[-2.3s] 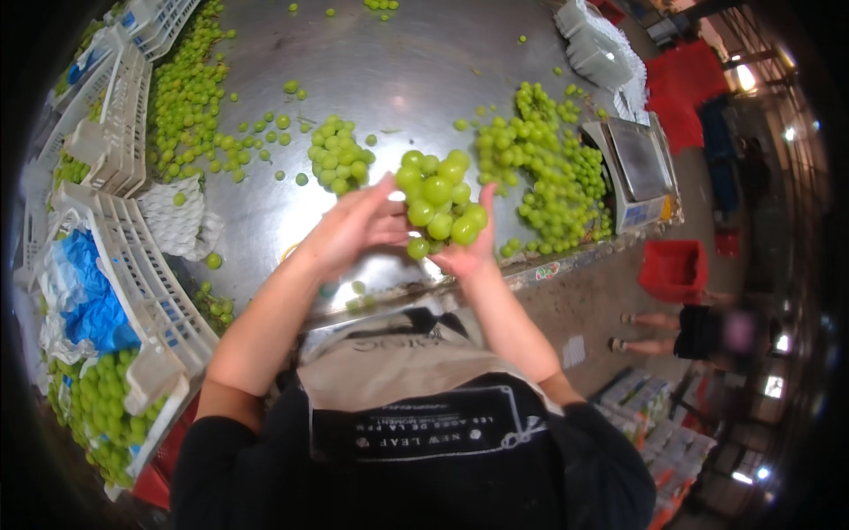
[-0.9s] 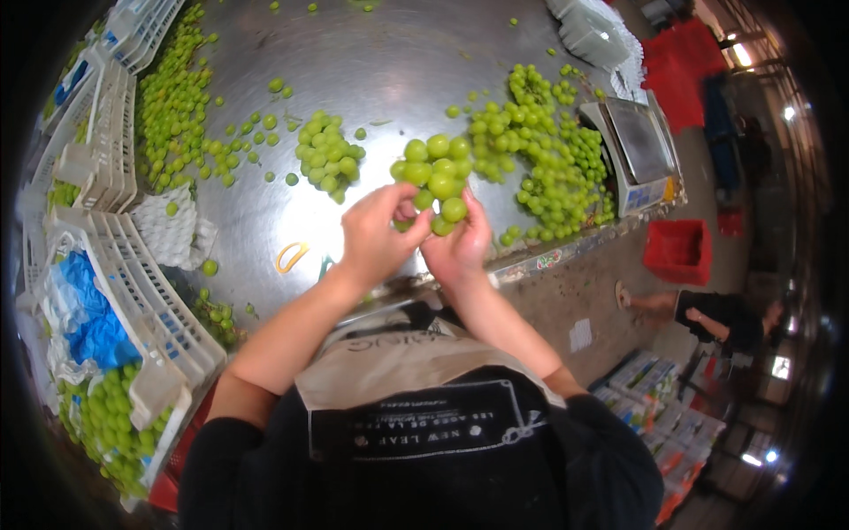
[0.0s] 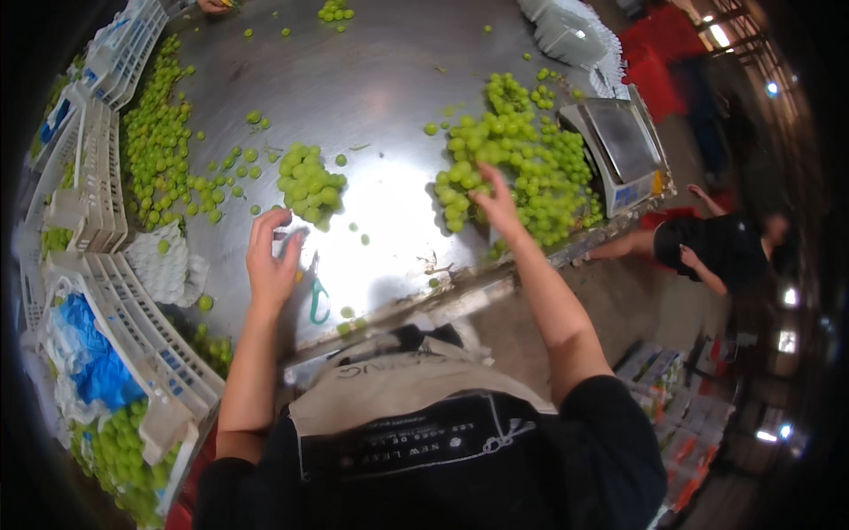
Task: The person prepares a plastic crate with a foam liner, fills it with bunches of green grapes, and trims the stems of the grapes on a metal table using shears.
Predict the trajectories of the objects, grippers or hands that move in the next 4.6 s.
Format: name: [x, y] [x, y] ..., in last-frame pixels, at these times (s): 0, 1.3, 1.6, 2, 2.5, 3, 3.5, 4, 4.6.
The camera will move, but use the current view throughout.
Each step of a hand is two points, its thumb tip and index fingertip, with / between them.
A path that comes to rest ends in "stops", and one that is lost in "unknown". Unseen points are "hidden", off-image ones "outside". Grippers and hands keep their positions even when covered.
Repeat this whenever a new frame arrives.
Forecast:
small bunch of green grapes: [460, 193] [470, 176] stops
large bunch of green grapes: [309, 184] [333, 206] [367, 189] [442, 196] [416, 266] [386, 268] [408, 279] [407, 269] [388, 285]
left hand: [296, 238]/[287, 217] [295, 198]/[323, 181] [364, 225]/[329, 181] [411, 265]/[366, 173] [416, 257]/[437, 235] [352, 238]/[352, 228] [396, 257]/[404, 234] [386, 253]/[383, 233] [360, 268]/[359, 251]
right hand: [470, 192]/[478, 163] [360, 250]/[369, 141] [385, 256]/[370, 188] [466, 230]/[431, 178] [417, 283]/[402, 233] [396, 290]/[386, 237] [428, 290]/[409, 240] [427, 281]/[409, 237] [406, 294]/[384, 249]

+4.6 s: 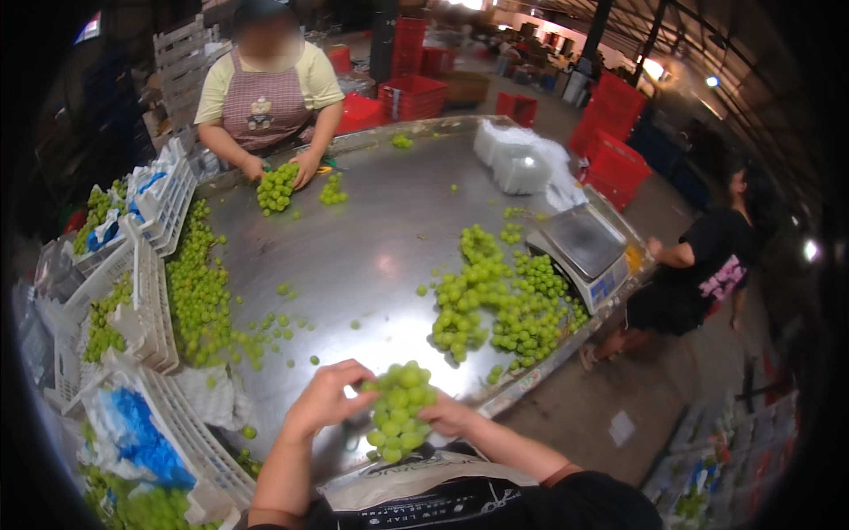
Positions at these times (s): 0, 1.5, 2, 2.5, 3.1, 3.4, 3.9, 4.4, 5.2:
large bunch of green grapes: [399, 411] [430, 397] [426, 372] [397, 362] [470, 374] [501, 393] [547, 418] [623, 474] [528, 427]
left hand: [373, 396]/[372, 384] [367, 366]/[371, 343] [373, 376]/[389, 350] [350, 373]/[364, 346] [446, 418]/[448, 364] [448, 420]/[453, 368] [486, 415]/[495, 398] [593, 465]/[599, 447] [491, 426]/[489, 402]
right hand: [414, 415]/[395, 387] [436, 402]/[425, 378] [436, 402]/[456, 355] [420, 411]/[437, 347] [516, 361]/[477, 332] unknown

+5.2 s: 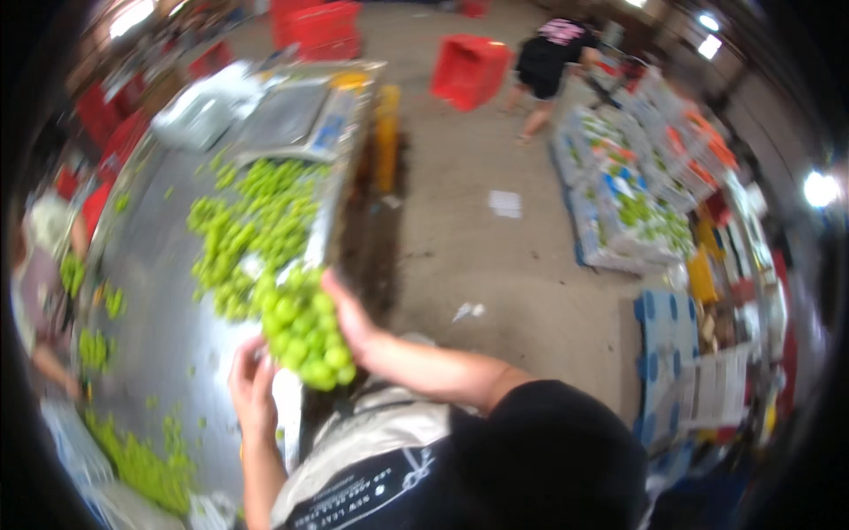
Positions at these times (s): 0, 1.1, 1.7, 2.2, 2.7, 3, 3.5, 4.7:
large bunch of green grapes: [304, 329] [196, 362] [203, 356] [202, 366] [198, 373] [217, 386] [215, 388] [223, 382]
left hand: [269, 360]/[261, 338] [196, 385]/[190, 385] [207, 385]/[197, 386] [193, 389]/[201, 395] [206, 414]/[198, 402] [215, 417]/[206, 402] [216, 419]/[207, 409] [195, 428]/[182, 421]
right hand: [328, 270]/[281, 287] [196, 314]/[182, 337] [206, 315]/[197, 328] [202, 321]/[194, 339] [189, 316]/[183, 346] [197, 340]/[196, 370] [194, 343]/[195, 374] [196, 331]/[194, 370]

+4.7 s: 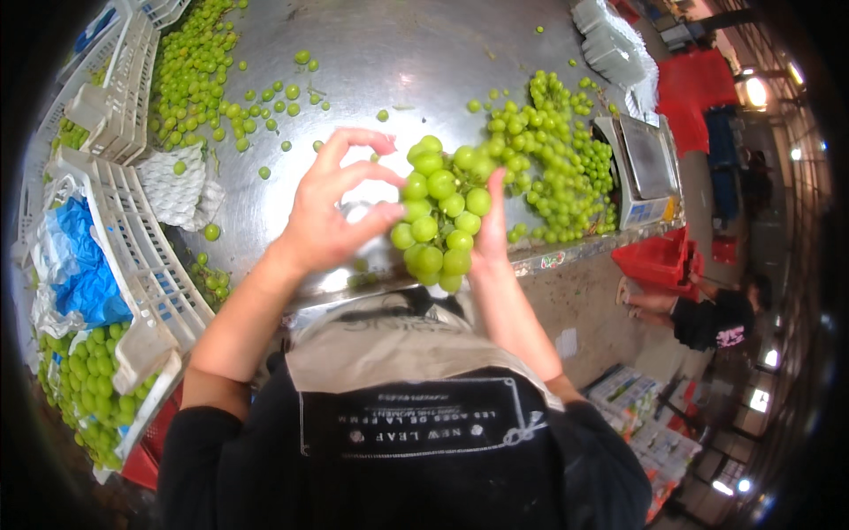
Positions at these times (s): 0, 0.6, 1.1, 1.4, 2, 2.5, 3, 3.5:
large bunch of green grapes: [443, 212] [450, 205] [434, 210] [438, 213] [470, 196] [473, 199] [470, 201] [465, 202]
green and yellow handled shears: [301, 228] [301, 228] [301, 228] [301, 228] [301, 228] [323, 248] [313, 231] [365, 227]
left hand: [395, 215]/[395, 187] [420, 243]/[430, 206] [420, 202]/[424, 173] [407, 192]/[401, 139] [416, 188]/[426, 159] [320, 251]/[314, 221] [311, 249]/[313, 224] [329, 245]/[356, 204]
right hand: [508, 168]/[436, 157] [518, 173]/[449, 158] [499, 179]/[447, 157] [504, 174]/[443, 159] [522, 163]/[458, 138] [521, 177]/[477, 157] stops

